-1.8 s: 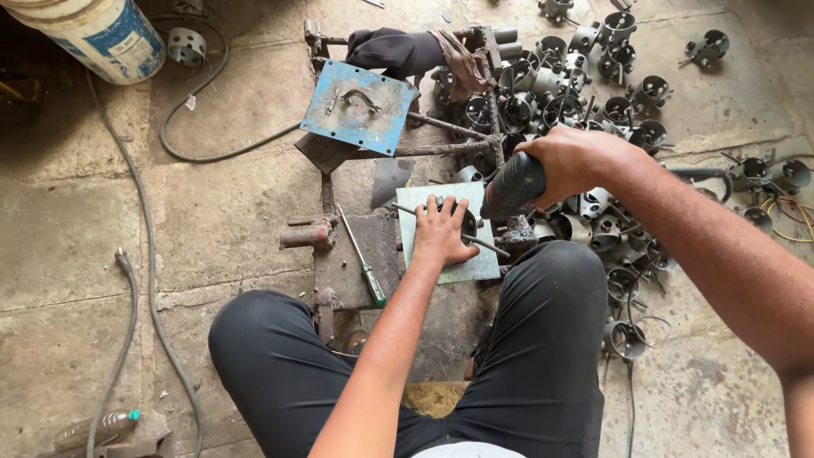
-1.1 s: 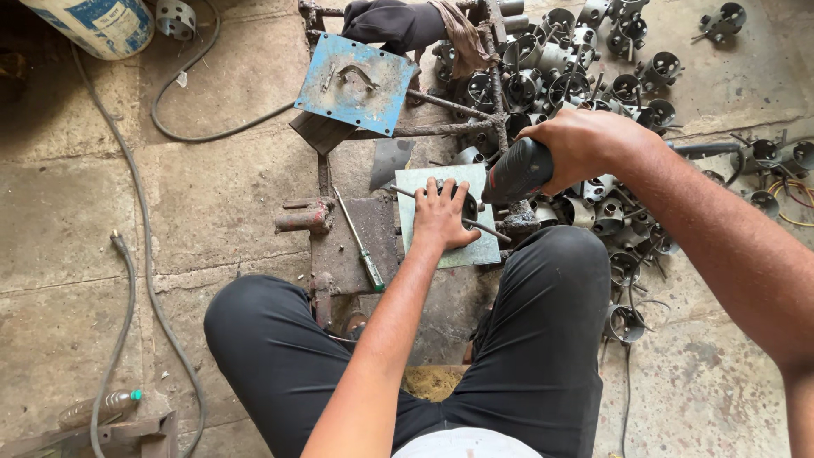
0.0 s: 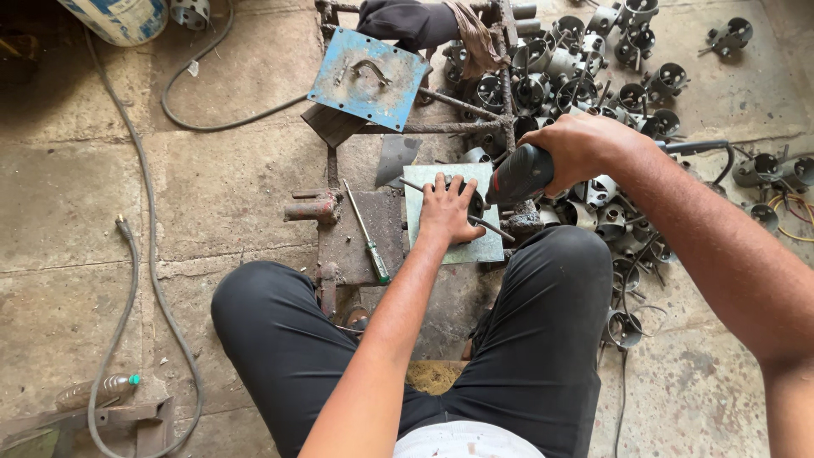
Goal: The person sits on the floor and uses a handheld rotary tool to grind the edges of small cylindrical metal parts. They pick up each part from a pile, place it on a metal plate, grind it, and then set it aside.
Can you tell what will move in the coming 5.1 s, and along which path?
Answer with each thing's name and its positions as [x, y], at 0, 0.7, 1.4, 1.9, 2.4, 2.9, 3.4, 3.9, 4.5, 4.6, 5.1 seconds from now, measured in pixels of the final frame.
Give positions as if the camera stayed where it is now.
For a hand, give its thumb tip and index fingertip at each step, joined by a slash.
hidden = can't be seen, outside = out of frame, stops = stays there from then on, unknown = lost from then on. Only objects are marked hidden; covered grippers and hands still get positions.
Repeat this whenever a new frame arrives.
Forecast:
dark grey power drill with red switch: [521, 174] [525, 174] [520, 176] [522, 172] [579, 187] [600, 235] [565, 222] [551, 222] [538, 165] stops
left hand: [482, 232]/[471, 178] [480, 232]/[471, 178] [479, 230]/[478, 178] [475, 231]/[475, 179] [463, 237]/[482, 190] [475, 217]/[454, 164] [475, 218]/[461, 167] [477, 219]/[462, 169] [482, 219]/[468, 169] stops
right hand: [554, 197]/[530, 158] [568, 191]/[538, 138] [544, 202]/[541, 163] [547, 199]/[542, 161] [600, 225]/[595, 180] [598, 274]/[634, 226] [577, 259]/[591, 203] [567, 260]/[580, 201] [560, 199]/[556, 158] [558, 191]/[551, 150] [558, 189]/[548, 149]

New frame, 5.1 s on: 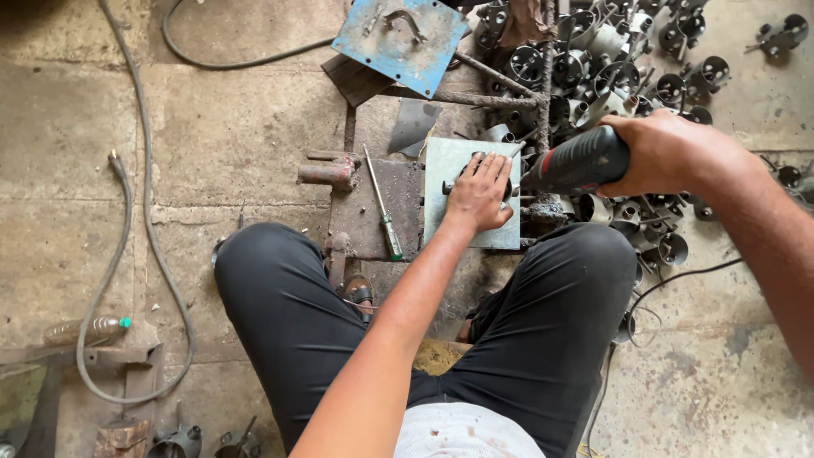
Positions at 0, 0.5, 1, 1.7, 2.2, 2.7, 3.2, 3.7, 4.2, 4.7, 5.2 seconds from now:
dark grey power drill with red switch: [580, 162] [575, 163] [565, 166] [563, 169] [561, 174] [563, 174] [560, 171] [563, 171] [587, 179] [633, 263] [636, 278]
cylindrical metal part with rod: [487, 187] [487, 188] [486, 186] [484, 186] [484, 187] [485, 186] [487, 183] [483, 184] [484, 184] [479, 204] [485, 196]
left hand: [508, 208]/[505, 158] [504, 210]/[503, 160] [506, 207]/[503, 159] [505, 208]/[502, 159] [504, 210]/[503, 162] [505, 213]/[505, 163] [504, 209]/[504, 161] [502, 211]/[503, 160] [504, 219]/[507, 167] [482, 182]/[482, 159] [476, 180]/[462, 170]
right hand: [605, 196]/[599, 149] [603, 193]/[589, 148] [601, 194]/[576, 151] [592, 199]/[574, 155] [590, 207]/[577, 144] [621, 196]/[586, 132] [584, 201]/[579, 158] [588, 207]/[584, 159] [601, 217]/[603, 169] [634, 305]/[665, 251] [610, 314]/[675, 300]

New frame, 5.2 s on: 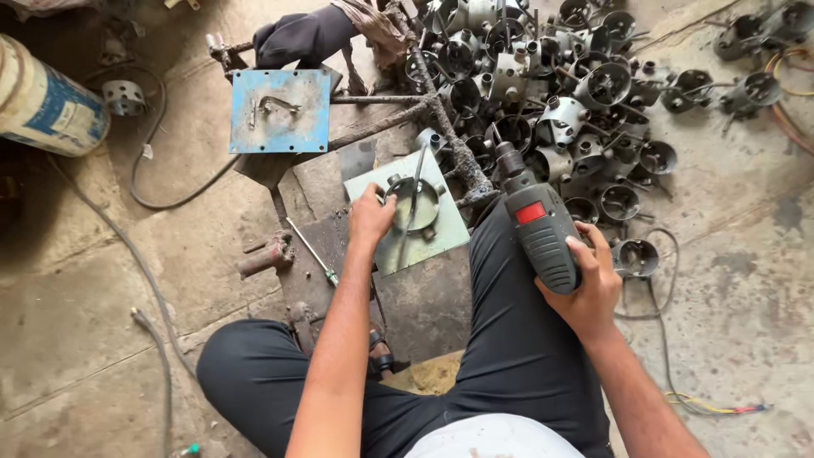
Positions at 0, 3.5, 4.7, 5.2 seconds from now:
dark grey power drill with red switch: [541, 229] hidden hidden [593, 213]
cylindrical metal part with rod: [412, 205] [136, 390] hidden hidden
left hand: [395, 196]/[382, 192] [167, 420]/[149, 425] [447, 241]/[423, 223] [466, 246]/[421, 189]
right hand: [540, 270]/[574, 236] [555, 270]/[602, 250] [535, 230]/[563, 194] [605, 253]/[631, 204]

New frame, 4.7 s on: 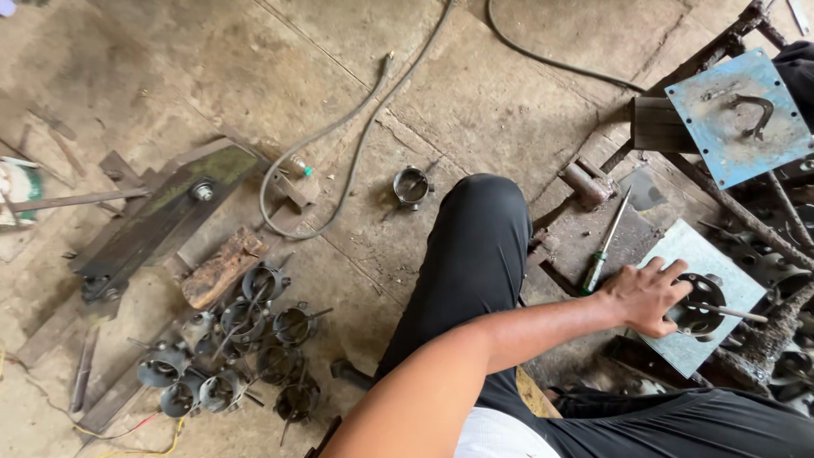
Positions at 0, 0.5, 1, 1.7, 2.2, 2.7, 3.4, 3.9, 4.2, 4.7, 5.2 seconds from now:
dark grey power drill with red switch: hidden outside [813, 420] outside outside outside [787, 394] outside outside outside outside
cylindrical metal part with rod: [694, 303] [672, 301] [670, 295] [679, 297] [675, 297] [678, 293] [674, 295] [675, 295] [680, 298] stops
left hand: [666, 321]/[668, 291] [669, 341]/[703, 277] [665, 337]/[710, 284] [676, 336]/[717, 285] [673, 334]/[712, 283] [674, 331]/[715, 280] [671, 330]/[708, 280] [670, 333]/[708, 282] [675, 333]/[714, 284] [674, 335]/[710, 285] [678, 334]/[707, 279]
right hand: [741, 407]/[811, 425] outside [792, 456]/outside [809, 450]/outside [812, 438]/outside [798, 443]/outside [788, 453]/outside outside outside outside outside

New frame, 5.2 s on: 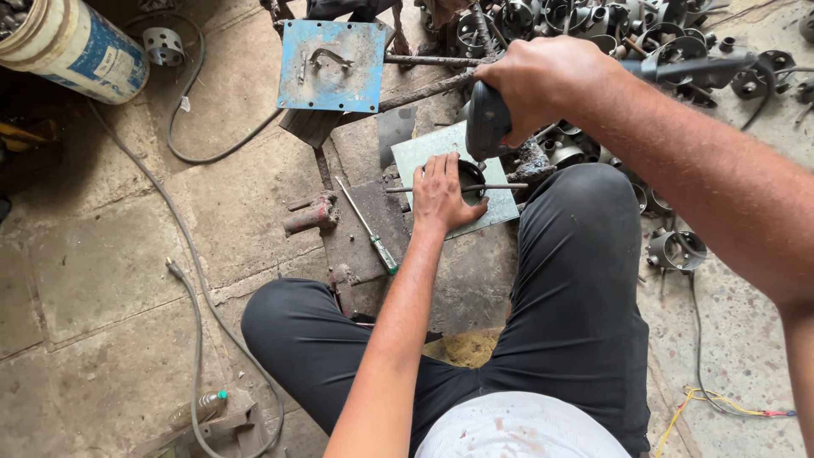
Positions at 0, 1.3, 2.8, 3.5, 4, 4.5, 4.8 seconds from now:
dark grey power drill with red switch: [487, 121] [484, 121] [472, 117] [479, 96] [565, 140] [550, 154] [556, 155]
cylindrical metal part with rod: [459, 184] [453, 183] [445, 175] [446, 172] [446, 157] [449, 163] [450, 164]
left hand: [483, 202]/[450, 153] [478, 203]/[446, 153] [473, 200]/[440, 146] [474, 194]/[440, 145] [480, 175]/[432, 122] [477, 178]/[440, 127] [478, 180]/[442, 129]
right hand: [518, 146]/[500, 93] [517, 147]/[499, 103] [501, 144]/[484, 92] [508, 126]/[506, 78] [591, 176]/[586, 117] [569, 190]/[578, 128] [572, 189]/[579, 129]

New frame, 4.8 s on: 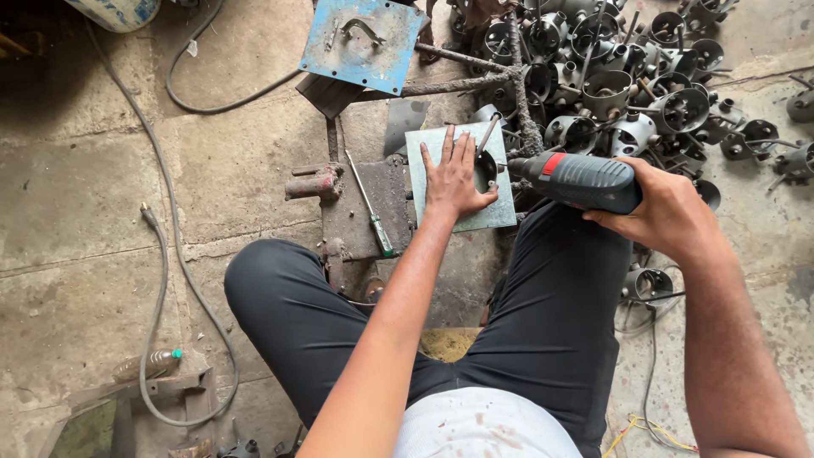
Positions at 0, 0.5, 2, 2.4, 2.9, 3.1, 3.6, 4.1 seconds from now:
dark grey power drill with red switch: [582, 181] [577, 174] [547, 118] [543, 121] [536, 124] stops
right hand: [592, 217]/[610, 160] [588, 211]/[605, 150] [567, 152]/[573, 108] [564, 152]/[568, 105] [560, 154]/[557, 108] [561, 155]/[557, 109] [559, 157]/[560, 111] [553, 159]/[555, 106]

